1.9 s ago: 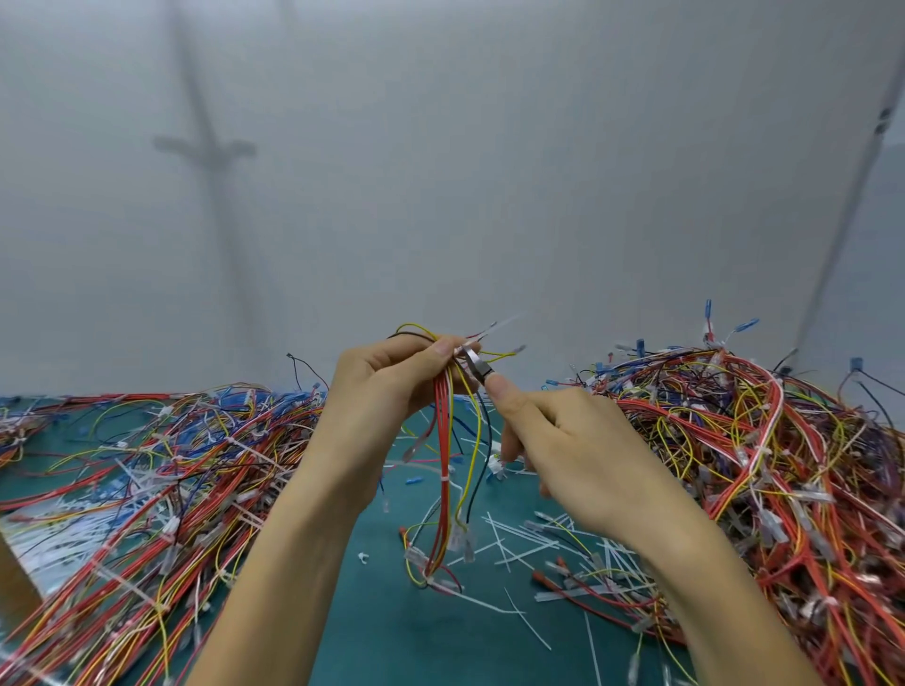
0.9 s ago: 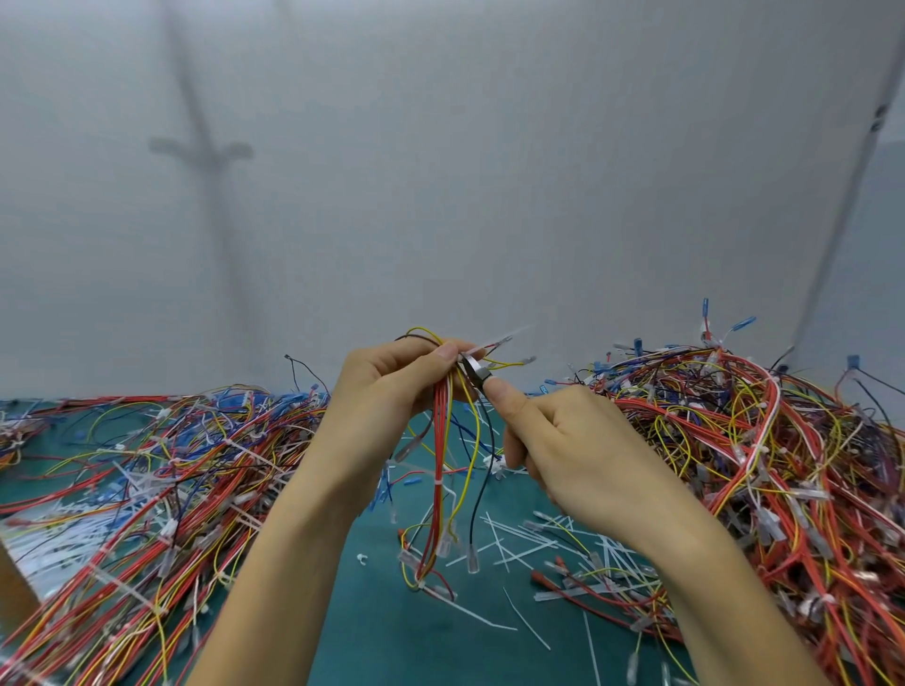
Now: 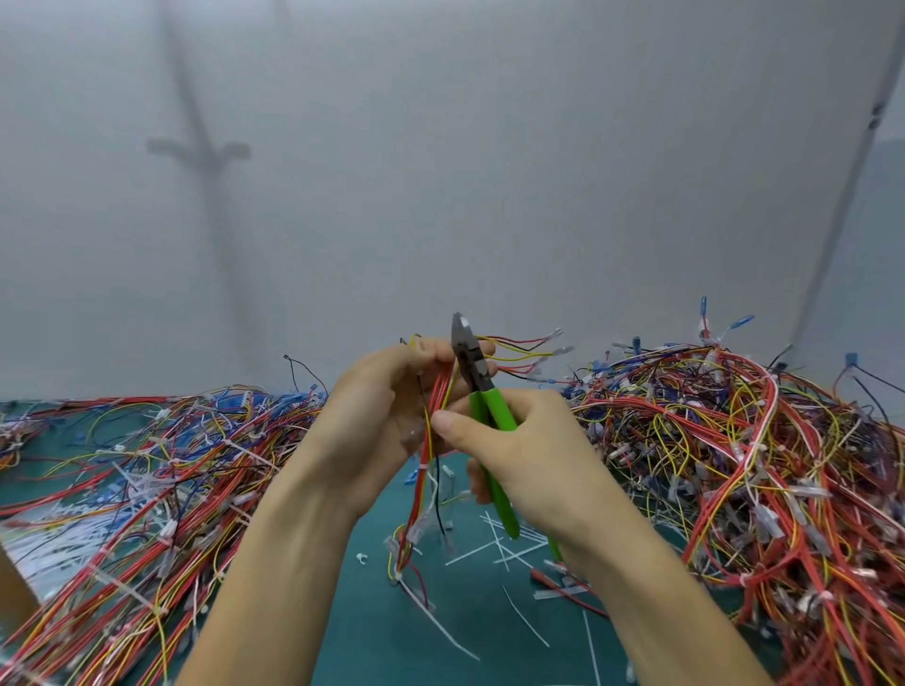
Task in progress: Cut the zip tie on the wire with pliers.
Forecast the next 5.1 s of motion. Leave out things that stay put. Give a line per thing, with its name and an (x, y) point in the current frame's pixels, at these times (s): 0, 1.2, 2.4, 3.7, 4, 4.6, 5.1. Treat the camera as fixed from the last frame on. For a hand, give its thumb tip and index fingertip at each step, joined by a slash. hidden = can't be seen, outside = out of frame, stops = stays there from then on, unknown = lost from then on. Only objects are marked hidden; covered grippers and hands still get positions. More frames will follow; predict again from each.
green-handled cutting pliers: (488, 399) (546, 373) (512, 349) (479, 381) (481, 391) (500, 401) (502, 406)
red and yellow wire harness: (436, 403) (487, 409) (460, 388) (458, 377) (457, 378) (444, 374) (426, 364)
left hand: (439, 357)/(457, 358) (516, 441)/(491, 456) (453, 358)/(475, 354) (454, 355)/(474, 344) (453, 359)/(475, 347) (440, 355)/(458, 345) (414, 337)/(422, 325)
right hand: (432, 416)/(444, 439) (493, 383)/(504, 394) (505, 351)/(503, 369) (488, 367)/(510, 451) (485, 369)/(516, 459) (500, 352)/(500, 447) (435, 432)/(458, 435)

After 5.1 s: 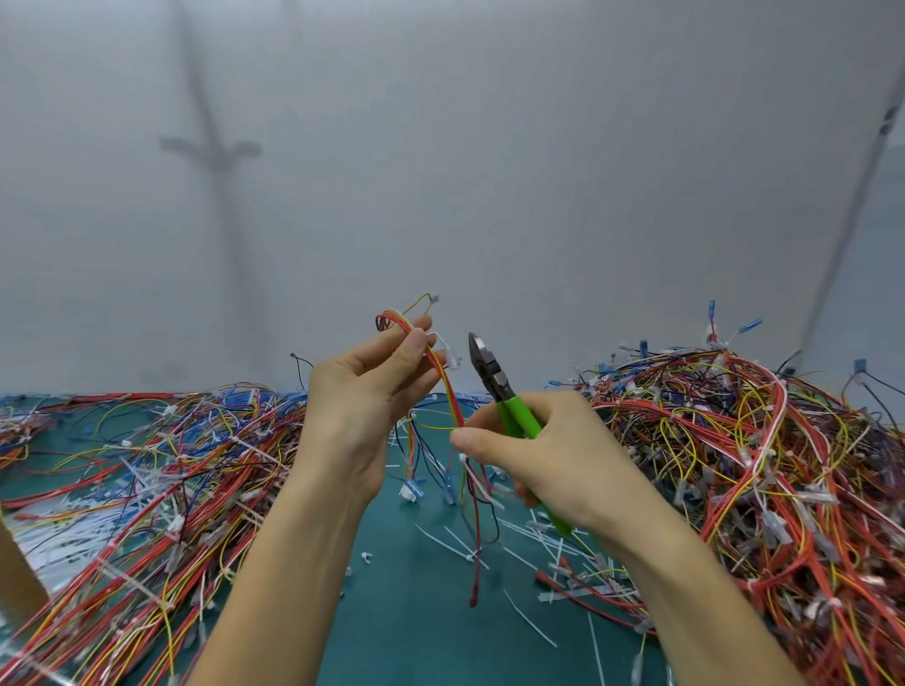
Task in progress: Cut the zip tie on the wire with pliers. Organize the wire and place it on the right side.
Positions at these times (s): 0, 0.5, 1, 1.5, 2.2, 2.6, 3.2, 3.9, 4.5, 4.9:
green-handled cutting pliers: (511, 407) (547, 382) (566, 370) (567, 370) (521, 420) (482, 395) (480, 388) (522, 389) (515, 509) (510, 512)
red and yellow wire harness: (436, 364) (465, 351) (463, 346) (448, 343) (431, 340) (442, 343) (445, 345) (400, 348) (388, 369) (399, 377)
left hand: (424, 337)/(432, 325) (485, 390)/(492, 333) (478, 391)/(471, 304) (457, 381)/(447, 292) (445, 368)/(414, 292) (456, 374)/(431, 294) (462, 375)/(432, 298) (423, 349)/(395, 309) (395, 363)/(391, 335) (410, 394)/(411, 362)
right hand: (444, 432)/(466, 435) (488, 414)/(491, 407) (508, 373)/(532, 402) (518, 362)/(532, 392) (477, 413)/(543, 455) (492, 391)/(515, 452) (490, 387)/(521, 456) (525, 391)/(549, 443) (501, 507)/(538, 487) (493, 503)/(525, 482)

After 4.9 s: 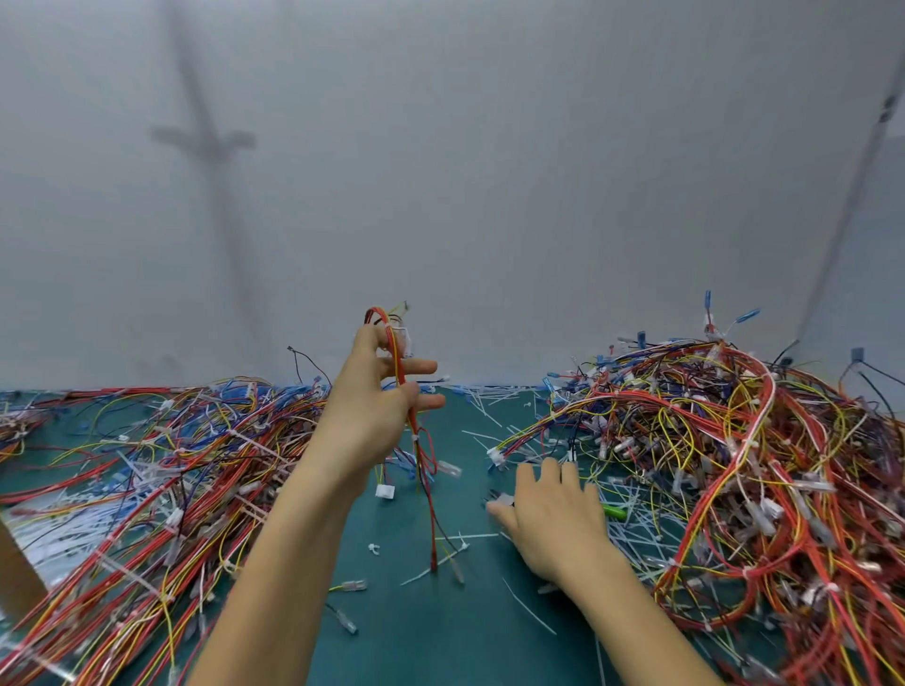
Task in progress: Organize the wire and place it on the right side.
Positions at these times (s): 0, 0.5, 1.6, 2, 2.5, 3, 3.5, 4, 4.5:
green-handled cutting pliers: (509, 502) (542, 526) stops
red and yellow wire harness: (397, 368) (521, 416) (459, 435) (489, 392) (556, 400) (560, 387) (538, 397) (498, 390) (482, 385)
left hand: (408, 385)/(409, 353) (504, 437)/(527, 442) (440, 381)/(449, 359) (485, 396)/(516, 359) (488, 332)/(506, 339) (492, 370)/(501, 395) (549, 420)/(532, 392) (502, 373)/(494, 357) (460, 342)/(461, 329)
right hand: (492, 494)/(524, 474) (556, 384)/(516, 377) (544, 435)/(503, 448) (527, 345)/(520, 329) (543, 342)/(532, 357) (574, 339)/(544, 332) (552, 341)/(540, 334) (535, 347)/(520, 329) (474, 404)/(478, 384)

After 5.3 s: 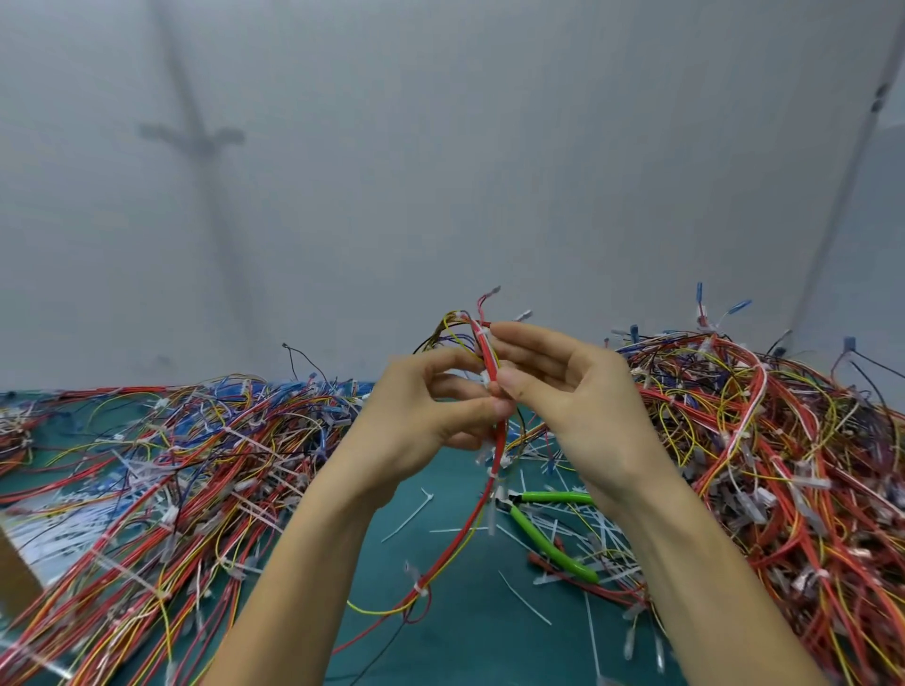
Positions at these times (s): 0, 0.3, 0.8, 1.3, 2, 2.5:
red and yellow wire harness: (495, 379) (468, 375) (479, 376) (523, 381) (518, 358) (495, 367)
left hand: (511, 409)/(502, 377) (484, 372)/(471, 347) (481, 352)/(474, 326) (472, 485)/(468, 473) (425, 348)/(420, 341) (441, 334)/(469, 357)
right hand: (499, 374)/(491, 327) (526, 351)/(513, 352) (459, 399)/(448, 404) (527, 355)/(507, 356) (541, 340)/(518, 341) (495, 369)/(473, 375)

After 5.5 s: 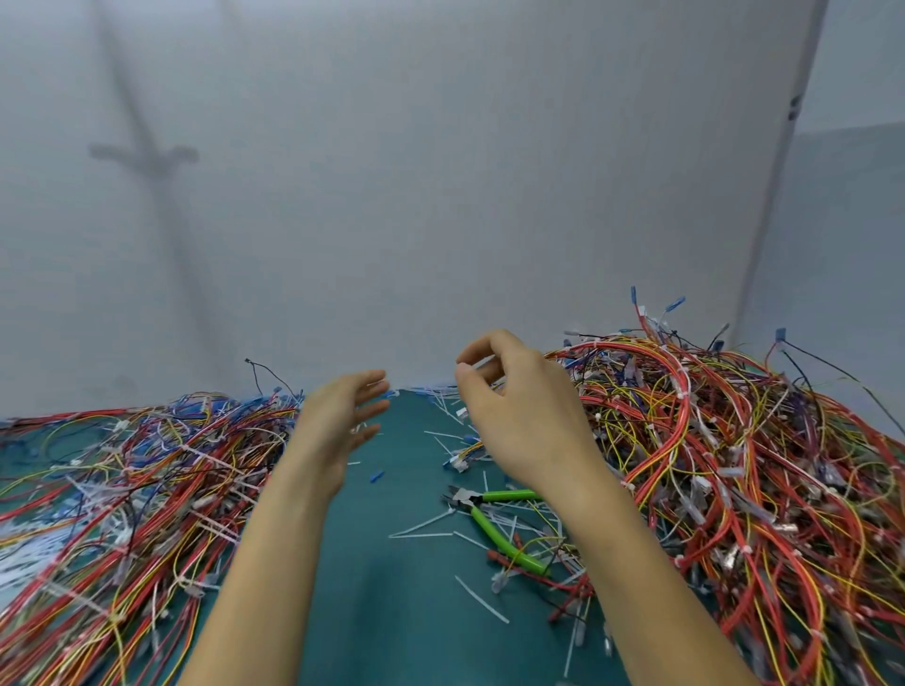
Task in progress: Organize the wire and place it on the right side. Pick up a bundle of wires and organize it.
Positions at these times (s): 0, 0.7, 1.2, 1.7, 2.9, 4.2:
red and yellow wire harness: hidden hidden hidden (266, 432) (256, 371) (405, 416)
left hand: (374, 374)/(391, 371) (316, 427)/(304, 432) (309, 449)/(284, 455) (281, 448)/(269, 449) (245, 363)/(247, 360) (414, 399)/(415, 392)
right hand: (461, 358)/(456, 363) (515, 425)/(518, 388) (527, 425)/(533, 408) (415, 413)/(410, 426) (380, 416)/(371, 431) (386, 448)/(368, 444)

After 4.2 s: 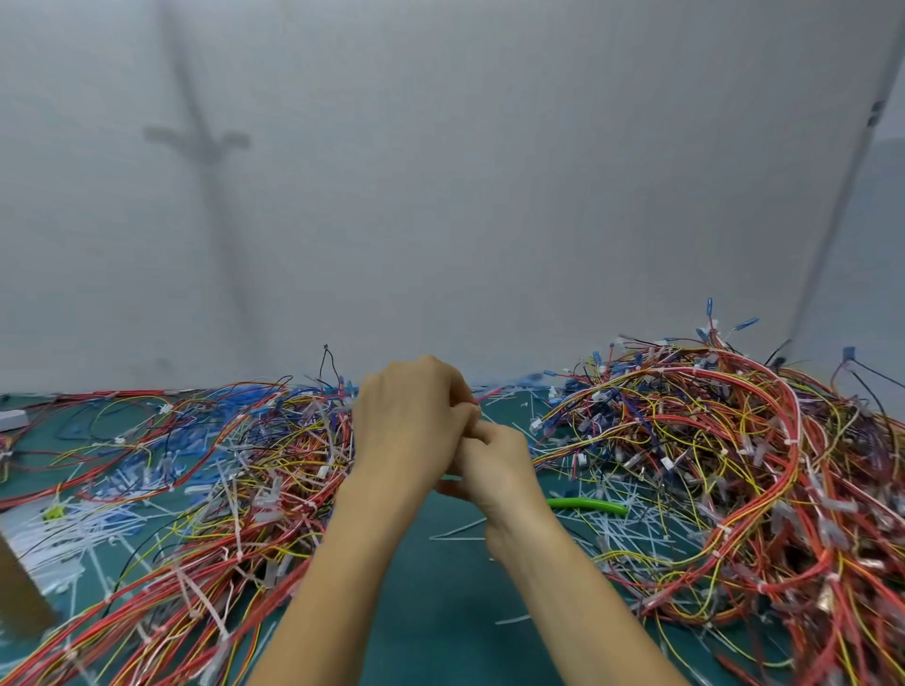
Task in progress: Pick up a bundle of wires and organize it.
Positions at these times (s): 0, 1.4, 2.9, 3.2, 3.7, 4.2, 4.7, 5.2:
red and yellow wire harness: (460, 417) (479, 463) (528, 431) (532, 431) (554, 415) (536, 446) (550, 432) (571, 409)
left hand: (470, 400)/(470, 393) (392, 453)/(363, 454) (416, 386)/(418, 390) (401, 345)/(400, 357) (373, 325)/(370, 316) (329, 330)/(327, 319) (346, 334)/(351, 324) (313, 367)/(285, 343)
right hand: (439, 449)/(424, 444) (468, 392)/(463, 386) (533, 354)/(528, 343) (538, 355)/(535, 345) (569, 329)/(561, 314) (526, 358)/(513, 351) (552, 347)/(538, 337) (604, 328)/(600, 316)

